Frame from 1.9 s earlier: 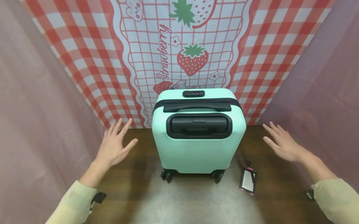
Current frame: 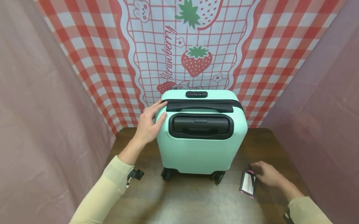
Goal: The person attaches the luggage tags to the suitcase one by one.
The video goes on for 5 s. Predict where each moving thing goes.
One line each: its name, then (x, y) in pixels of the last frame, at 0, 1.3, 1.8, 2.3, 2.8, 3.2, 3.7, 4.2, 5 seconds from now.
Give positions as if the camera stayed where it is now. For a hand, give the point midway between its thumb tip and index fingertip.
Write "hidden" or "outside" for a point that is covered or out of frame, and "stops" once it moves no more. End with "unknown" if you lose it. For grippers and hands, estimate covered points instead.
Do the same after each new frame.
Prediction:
pink luggage tag with black strap: (248, 184) (248, 185) (249, 183) (254, 169) (264, 148) (270, 126) (273, 109) (266, 105) (242, 105)
left hand: (171, 107) (171, 107) (171, 107) (171, 107) (171, 107) (171, 107) (171, 107) (172, 107) (196, 111)
right hand: (256, 170) (252, 174) (255, 172) (259, 161) (269, 142) (277, 119) (281, 100) (274, 94) (251, 92)

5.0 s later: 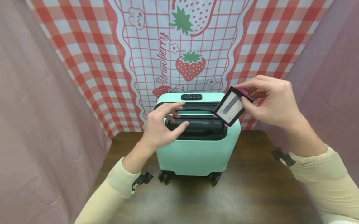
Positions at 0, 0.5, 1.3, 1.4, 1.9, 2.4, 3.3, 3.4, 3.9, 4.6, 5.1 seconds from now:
pink luggage tag with black strap: (231, 106) (208, 118) (203, 128) (203, 126) (201, 132) (198, 132) (209, 143) (209, 141) (213, 140) (211, 137) (205, 140)
left hand: (189, 113) (212, 115) (202, 110) (201, 111) (200, 110) (203, 104) (197, 103) (193, 102) (175, 109) stops
right hand: (241, 94) (217, 103) (222, 121) (223, 123) (223, 132) (215, 143) (220, 139) (222, 139) (223, 136) (218, 128) (210, 136)

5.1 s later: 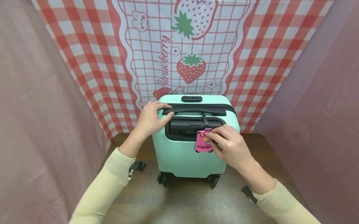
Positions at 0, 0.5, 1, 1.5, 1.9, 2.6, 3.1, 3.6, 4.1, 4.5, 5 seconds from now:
pink luggage tag with black strap: (205, 141) (204, 139) (204, 138) (203, 137) (203, 137) (205, 138) (205, 136) (202, 131) (200, 126) stops
left hand: (176, 111) (176, 110) (176, 111) (176, 110) (193, 101) (201, 106) (199, 102) (201, 97) (202, 96) (200, 101) (200, 101)
right hand: (210, 137) (206, 129) (207, 130) (205, 129) (205, 130) (206, 128) (207, 123) (206, 113) (203, 106) (202, 102) (204, 100)

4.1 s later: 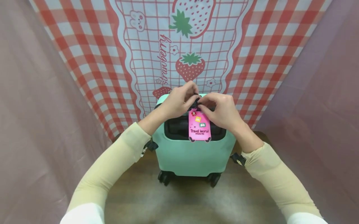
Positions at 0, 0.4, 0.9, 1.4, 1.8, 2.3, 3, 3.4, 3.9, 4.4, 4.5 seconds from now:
left hand: (201, 95) (199, 100) (199, 100) (198, 100) (199, 100) (200, 102) (200, 103) stops

